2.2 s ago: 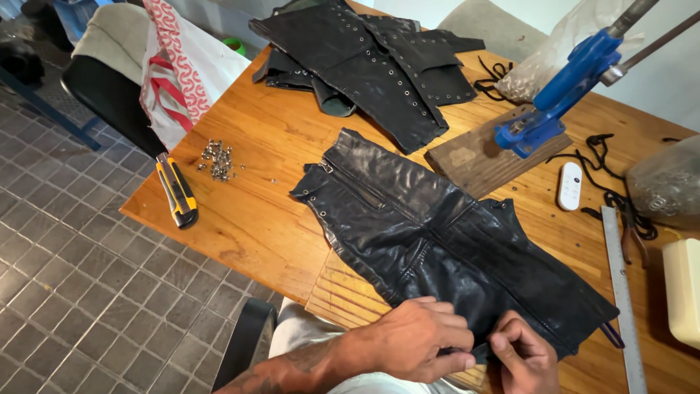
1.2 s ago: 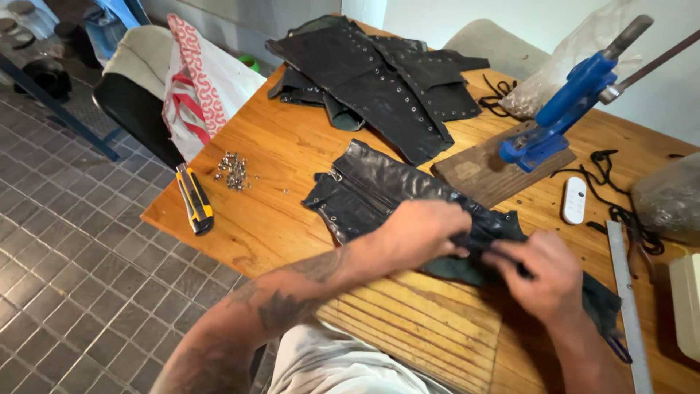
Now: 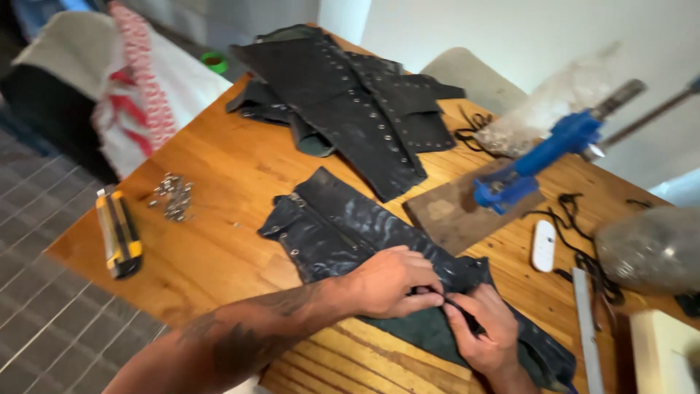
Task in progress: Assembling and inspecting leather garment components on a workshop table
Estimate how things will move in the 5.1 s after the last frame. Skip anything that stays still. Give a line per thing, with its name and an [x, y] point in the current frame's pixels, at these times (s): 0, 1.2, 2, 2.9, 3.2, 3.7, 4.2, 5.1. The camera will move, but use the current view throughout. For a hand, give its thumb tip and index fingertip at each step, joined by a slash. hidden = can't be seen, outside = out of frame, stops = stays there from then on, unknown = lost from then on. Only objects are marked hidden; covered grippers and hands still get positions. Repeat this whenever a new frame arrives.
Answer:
left hand: [442, 303]/[439, 294] [440, 322]/[438, 312] [443, 324]/[440, 313] [441, 321]/[437, 311] [440, 326]/[437, 313] [437, 324]/[427, 311] [439, 330]/[435, 318] [440, 337]/[444, 332]
right hand: [447, 304]/[447, 298] [453, 320]/[454, 310] [500, 317]/[501, 311] [510, 320]/[506, 314] [509, 312]/[507, 308] [518, 308]/[515, 309] [507, 316]/[502, 309] [452, 337]/[454, 337]

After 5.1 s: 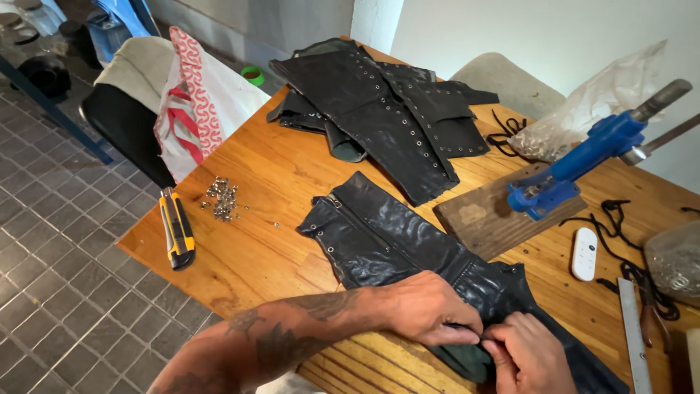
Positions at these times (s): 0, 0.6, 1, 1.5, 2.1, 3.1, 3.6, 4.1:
left hand: [473, 338]/[477, 334] [471, 330]/[475, 323] [473, 336]/[463, 321] [474, 336]/[468, 326] [471, 332]/[469, 325] [471, 334]/[468, 326] [473, 334]/[482, 328] [473, 333]/[472, 323]
right hand: [486, 339]/[488, 340] [496, 339]/[508, 341] [495, 342]/[507, 344] [504, 343]/[514, 335] [508, 342]/[515, 334] [510, 341]/[516, 339] [504, 341]/[510, 334] [536, 334]/[535, 323]

